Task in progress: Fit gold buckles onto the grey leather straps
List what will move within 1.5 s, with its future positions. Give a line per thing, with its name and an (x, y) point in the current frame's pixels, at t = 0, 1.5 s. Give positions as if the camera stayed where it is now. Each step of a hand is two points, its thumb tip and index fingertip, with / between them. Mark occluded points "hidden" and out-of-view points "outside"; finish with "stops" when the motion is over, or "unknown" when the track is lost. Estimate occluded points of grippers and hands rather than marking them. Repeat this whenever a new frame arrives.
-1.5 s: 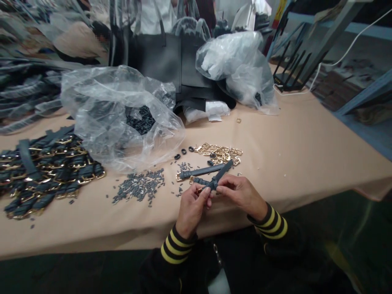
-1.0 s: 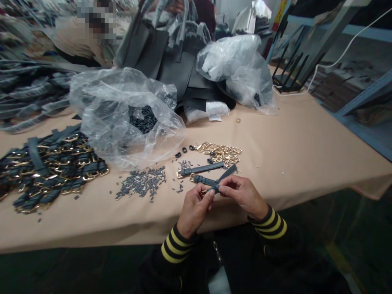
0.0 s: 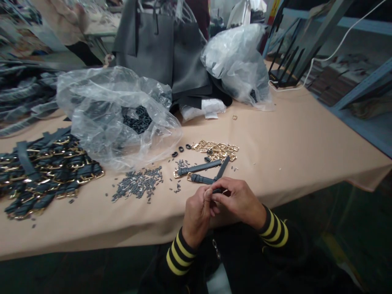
grey leather strap: (220, 174) (219, 201)
left hand: (210, 189)/(216, 191) (218, 202)/(218, 206)
right hand: (212, 196)/(208, 193) (223, 202)/(228, 207)

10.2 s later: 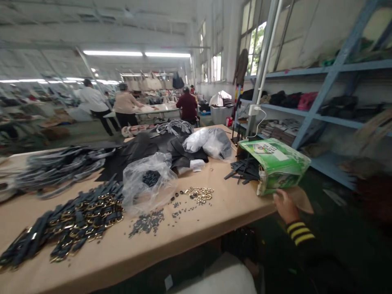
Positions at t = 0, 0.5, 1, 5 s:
green cardboard box: (276, 163) (266, 164) stops

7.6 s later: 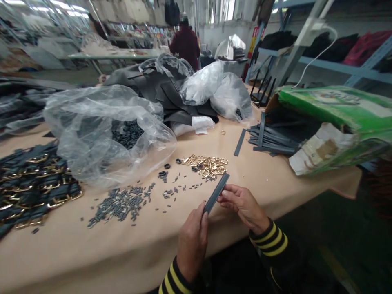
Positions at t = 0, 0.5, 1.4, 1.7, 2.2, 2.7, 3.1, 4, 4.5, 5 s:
grey leather strap: (216, 194) (211, 212) (213, 218) (204, 215) (192, 207) (191, 205) (191, 199) (188, 203) (192, 196) (195, 188)
left hand: (205, 216)/(208, 203) (214, 226)/(220, 222) (193, 199)/(188, 194) (182, 196)/(182, 196) (172, 195)/(170, 193) (169, 194)/(166, 195) (169, 193)/(165, 193) (177, 199)/(180, 201) (163, 177)/(166, 176) (167, 181)/(166, 182)
right hand: (223, 191)/(219, 188) (213, 198)/(208, 197) (201, 212)/(203, 211) (192, 208)/(195, 209) (182, 204)/(184, 203) (185, 203)/(184, 204) (196, 199)/(191, 200) (181, 203)/(177, 206) (186, 195)/(186, 198) (188, 188)/(187, 192)

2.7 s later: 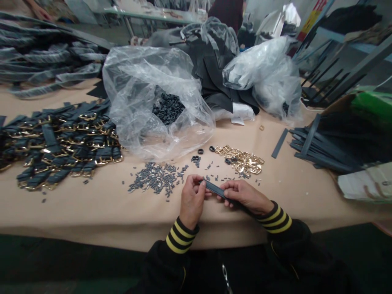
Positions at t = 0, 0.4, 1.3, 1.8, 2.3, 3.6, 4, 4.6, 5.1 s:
grey leather strap: (229, 198) (226, 192) (228, 196) (230, 189) (236, 183) (242, 185) (238, 183) (238, 186) (232, 191)
small black keeper loop: (195, 158) (195, 158) (195, 158) (200, 162) (206, 166) (214, 174) stops
small black keeper loop: (200, 151) (200, 151) (200, 151) (200, 151) (200, 151) (204, 150) (210, 160) (224, 179) (225, 188)
left hand: (207, 182)/(202, 181) (206, 180)/(201, 178) (217, 190)/(217, 192) (200, 162)/(202, 161) (209, 168)/(206, 169) (207, 151)/(206, 154) (214, 159)/(210, 160) (225, 182)/(222, 180) (226, 187)/(226, 182)
right hand: (223, 195)/(220, 195) (230, 192)/(225, 192) (222, 195)/(217, 197) (225, 187)/(222, 190) (230, 181)/(228, 185) (236, 181)/(236, 189) (233, 181)/(233, 189) (233, 185)/(236, 193) (230, 192)/(230, 199)

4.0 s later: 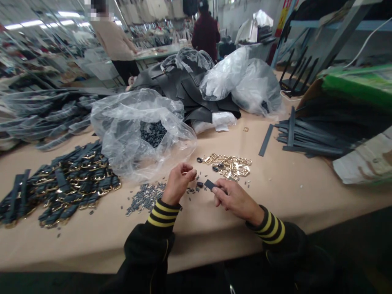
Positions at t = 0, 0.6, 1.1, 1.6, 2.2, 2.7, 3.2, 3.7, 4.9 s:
grey leather strap: (219, 190) (220, 193) (214, 199) (211, 202) (234, 181) (243, 192) (235, 209) (225, 199) (220, 210)
small black keeper loop: (197, 171) (208, 188) (210, 197) (209, 201) hidden hidden hidden hidden hidden
gold buckle: hidden hidden hidden hidden (208, 158) (209, 165) (217, 197) (209, 204) (203, 202)
left hand: (197, 171)/(194, 172) (205, 192)/(204, 189) (208, 197)/(209, 191) (209, 200)/(211, 196) (210, 160)/(209, 162) (211, 165)/(210, 169) (212, 203)/(220, 200) (210, 203)/(210, 204) (202, 201)/(202, 199)
right hand: (213, 190)/(215, 197) (215, 193)/(219, 201) (212, 200)/(214, 208) (211, 203)/(213, 208) (231, 180)/(233, 184) (229, 179)/(230, 180) (218, 197)/(219, 201) (213, 204)/(214, 207) (220, 211)/(216, 214)

